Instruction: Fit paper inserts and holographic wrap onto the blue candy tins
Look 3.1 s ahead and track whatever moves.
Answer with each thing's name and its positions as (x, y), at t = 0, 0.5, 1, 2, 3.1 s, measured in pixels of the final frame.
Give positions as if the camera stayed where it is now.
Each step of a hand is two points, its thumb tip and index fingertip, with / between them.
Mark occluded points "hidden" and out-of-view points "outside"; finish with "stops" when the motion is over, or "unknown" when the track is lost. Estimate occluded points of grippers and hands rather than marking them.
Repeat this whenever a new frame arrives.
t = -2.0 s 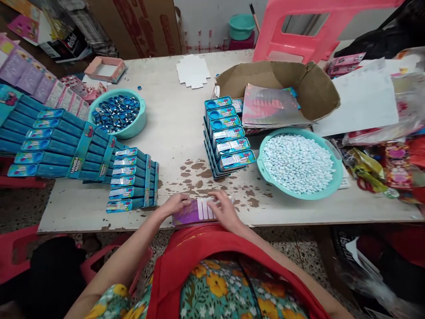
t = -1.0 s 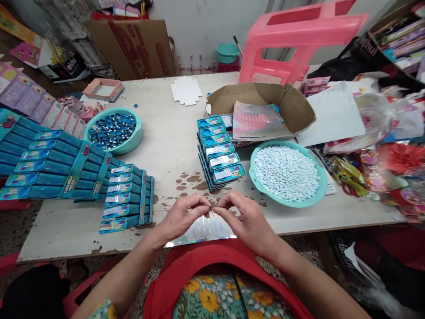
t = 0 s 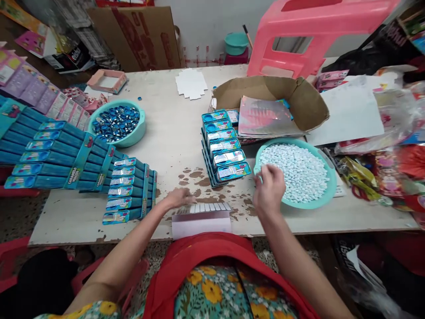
holographic sticker sheet: (201, 213) (199, 218) (201, 218) (201, 213) (194, 218)
left hand: (194, 196)/(191, 193) (182, 208)/(184, 206) (183, 207)/(185, 205) (207, 175)/(207, 179) (183, 214)/(180, 213)
right hand: (258, 166)/(259, 165) (189, 222)/(185, 208) (191, 213)/(188, 203) (221, 167)/(221, 170) (217, 203)/(216, 198)

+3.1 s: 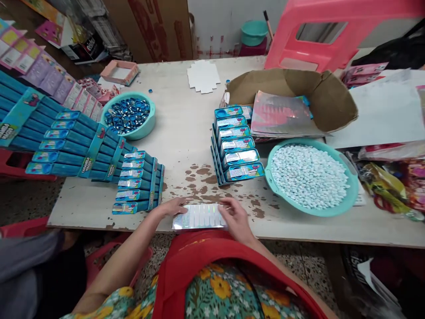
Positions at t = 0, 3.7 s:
holographic sticker sheet: (199, 216) (184, 214)
tray of blue candy tins: (238, 144) (101, 204)
stack of blue candy tin trays: (138, 183) (124, 205)
right hand: (225, 204)/(224, 199) (143, 169)/(142, 172)

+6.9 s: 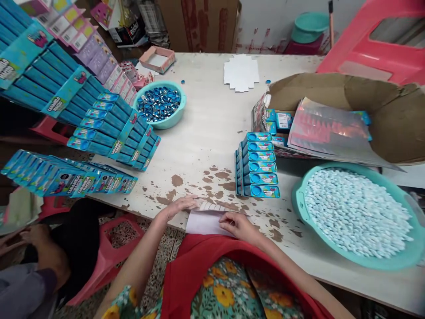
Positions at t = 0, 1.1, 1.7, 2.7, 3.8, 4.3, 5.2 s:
holographic sticker sheet: (209, 219) (222, 222) (217, 224) (239, 221) (239, 221) (230, 216) (223, 223)
right hand: (221, 222)/(220, 224) (203, 219)/(199, 207) (212, 212)/(215, 215) (283, 199)/(281, 193) (274, 187)/(286, 186) (277, 210)/(279, 205) (202, 220)/(197, 205)

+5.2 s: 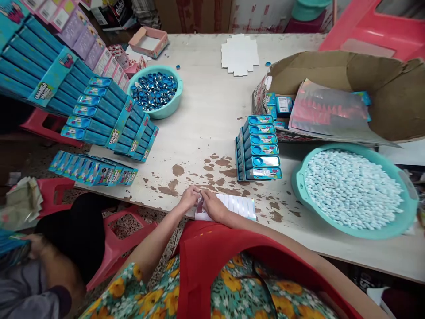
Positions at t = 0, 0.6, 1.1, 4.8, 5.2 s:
holographic sticker sheet: (226, 207) (227, 207) (221, 208) outside (305, 308)
left hand: (199, 197)/(199, 192) (199, 196)/(199, 191) (214, 185)/(216, 182) outside outside/(247, 318)
right hand: (204, 206)/(199, 193) (206, 209)/(199, 198) (226, 190)/(228, 193) unknown

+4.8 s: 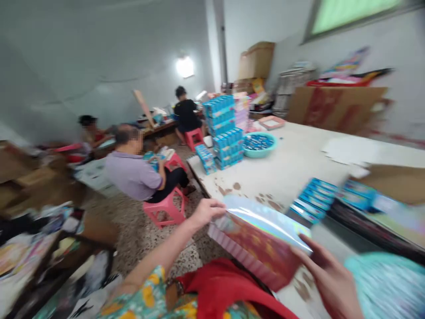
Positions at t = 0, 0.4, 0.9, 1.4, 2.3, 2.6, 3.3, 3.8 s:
holographic sticker sheet: (256, 241) (270, 237) (274, 241) (260, 239) (249, 230) (253, 217) (254, 214) (264, 197)
left hand: (227, 212)/(227, 208) (243, 217)/(242, 208) (251, 220)/(253, 211) (247, 214)/(248, 214) (242, 203)/(239, 205) (253, 194)/(253, 193) (279, 225)/(274, 228) (287, 210)/(287, 215)

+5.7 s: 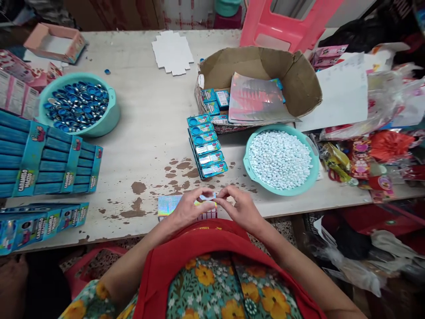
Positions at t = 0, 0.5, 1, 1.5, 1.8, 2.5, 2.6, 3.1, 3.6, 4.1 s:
left hand: (209, 201)/(210, 195) (192, 140)/(192, 137) (194, 170)/(190, 171) (197, 195)/(197, 198) (198, 192)/(200, 189) (189, 132)/(189, 127) (192, 135)/(191, 131) (192, 199)/(194, 199) (190, 197)/(193, 199) (199, 188)/(198, 197)
right hand: (217, 199)/(218, 201) (205, 136)/(207, 138) (233, 146)/(235, 143) (206, 208)/(201, 198) (209, 202)/(210, 204) (202, 126)/(205, 126) (202, 127)/(210, 123) (206, 194)/(202, 190) (203, 209)/(200, 205) (208, 182)/(210, 186)

